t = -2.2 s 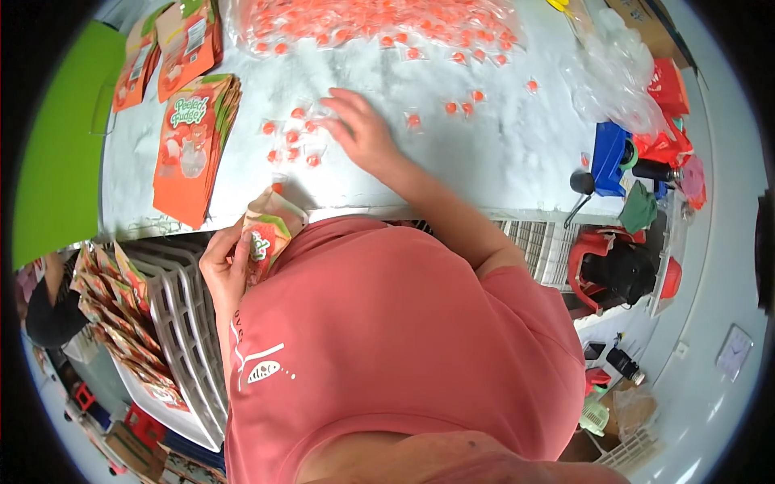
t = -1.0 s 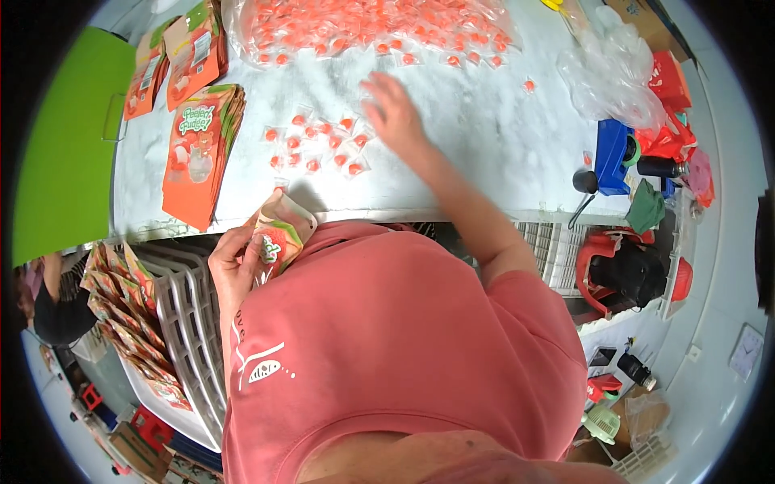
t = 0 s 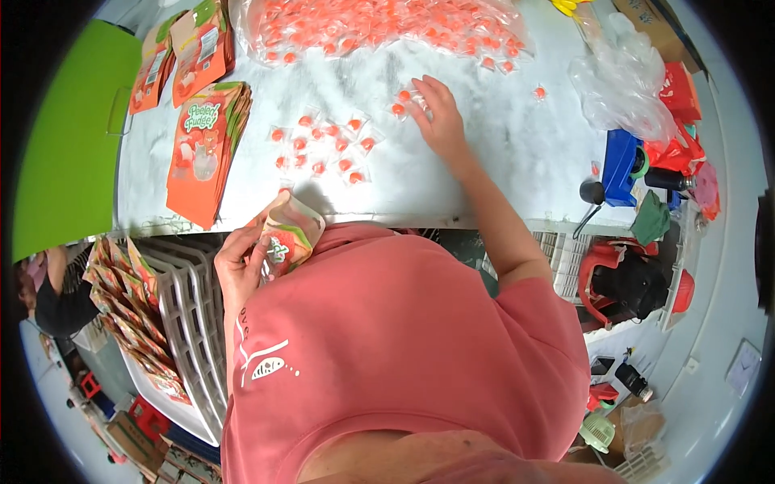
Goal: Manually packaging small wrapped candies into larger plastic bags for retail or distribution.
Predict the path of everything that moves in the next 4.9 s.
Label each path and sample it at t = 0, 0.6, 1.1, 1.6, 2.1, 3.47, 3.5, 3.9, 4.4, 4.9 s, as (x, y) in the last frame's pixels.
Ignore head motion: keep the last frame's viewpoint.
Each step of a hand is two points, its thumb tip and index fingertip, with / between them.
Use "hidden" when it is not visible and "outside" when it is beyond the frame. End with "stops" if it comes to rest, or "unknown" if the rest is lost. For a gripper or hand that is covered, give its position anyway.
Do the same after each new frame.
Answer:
orange and green candy pouch: (281, 234) (275, 232) (279, 231) (285, 226) (289, 221) (293, 227) stops
handful of wrapped orange candies: (354, 154) (335, 164) (330, 164) (332, 164) (335, 156) (328, 187) stops
right hand: (406, 105)/(415, 82) (336, 190)/(327, 136) (331, 183)/(320, 146) (335, 165)/(329, 160) (324, 162)/(322, 154) (316, 200)/(315, 185) stops

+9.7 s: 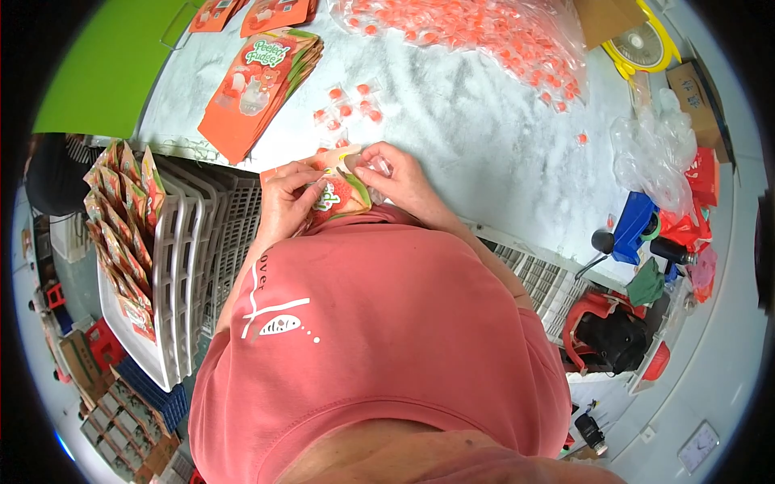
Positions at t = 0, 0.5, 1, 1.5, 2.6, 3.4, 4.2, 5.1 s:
orange and green candy pouch: (337, 190) (338, 188) (341, 183) (331, 173) (264, 178) (276, 163) (274, 162) (330, 154)
handful of wrapped orange candies: (378, 169) (381, 167) (380, 155) (369, 139) hidden hidden hidden hidden
handful of wrapped orange candies: (351, 108) (351, 108) (351, 108) (351, 108) hidden (359, 127) (347, 129) (366, 83)
left hand: (320, 185)/(322, 175) (323, 181)/(325, 172) (327, 177)/(328, 166) (322, 166)/(323, 156) (246, 185)/(245, 173) (257, 174)/(256, 163) (255, 172)/(254, 161) (317, 140)/(319, 130)
right hand: (359, 172)/(363, 164) (363, 171)/(366, 161) (365, 151)/(365, 142) (359, 139)/(347, 123) (318, 152)/(304, 114) (359, 150)/(354, 104) (340, 144)/(334, 128) (362, 70)/(354, 66)

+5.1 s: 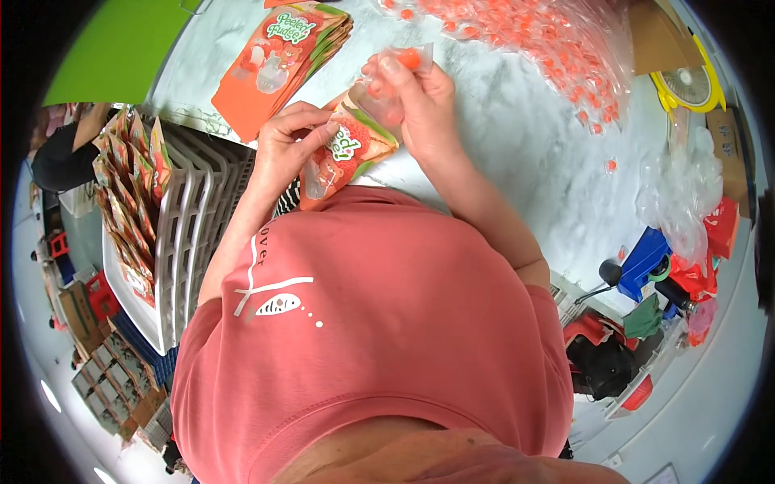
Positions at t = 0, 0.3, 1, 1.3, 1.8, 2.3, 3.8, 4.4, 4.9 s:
orange and green candy pouch: (346, 145) (349, 143) (346, 143) (300, 149) (321, 142) (323, 140) (321, 145) (326, 150) (326, 137)
handful of wrapped orange candies: (392, 77) (392, 90) (368, 119) (308, 146) (340, 125) hidden hidden hidden hidden
single wrapped orange candy: (322, 110) (322, 110) (348, 91) (354, 87) (383, 81) hidden hidden hidden hidden
left hand: (334, 129)/(336, 119) (337, 128)/(340, 119) (313, 136)/(317, 127) (269, 154)/(270, 136) (292, 141)/(295, 130) (311, 130)/(313, 119) (305, 140)/(321, 125) (305, 141)/(325, 125) (282, 133)/(302, 121)
right hand: (389, 63)/(381, 57) (384, 85)/(380, 76) (380, 63)/(358, 52) (355, 101)/(357, 71) (381, 81)/(379, 75) (341, 131)/(337, 108) (345, 178)/(339, 159) (343, 190)/(326, 163) (383, 156)/(387, 142)

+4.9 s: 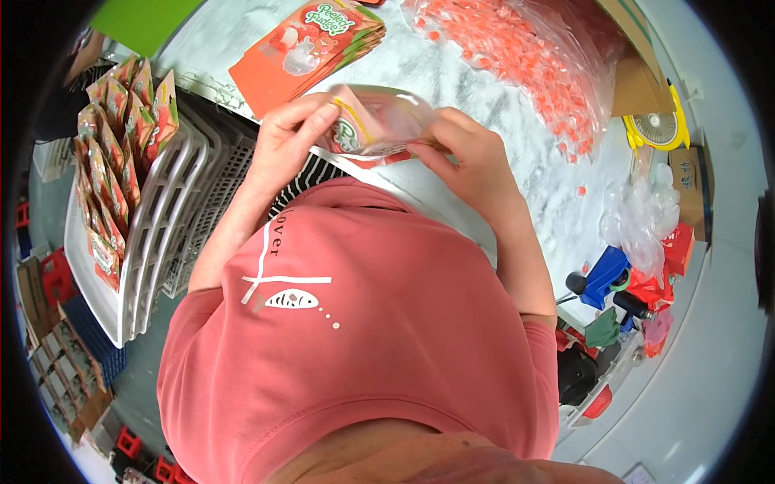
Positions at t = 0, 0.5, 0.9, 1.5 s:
orange and green candy pouch: (369, 123) (381, 147) (381, 158) (383, 165)
left hand: (328, 109)/(345, 104) (353, 121)/(356, 125) (377, 138)/(382, 140) (374, 146)/(376, 149)
right hand: (418, 151)/(425, 139) (423, 145)/(423, 113) (408, 147)/(413, 139) (407, 166)/(419, 162)

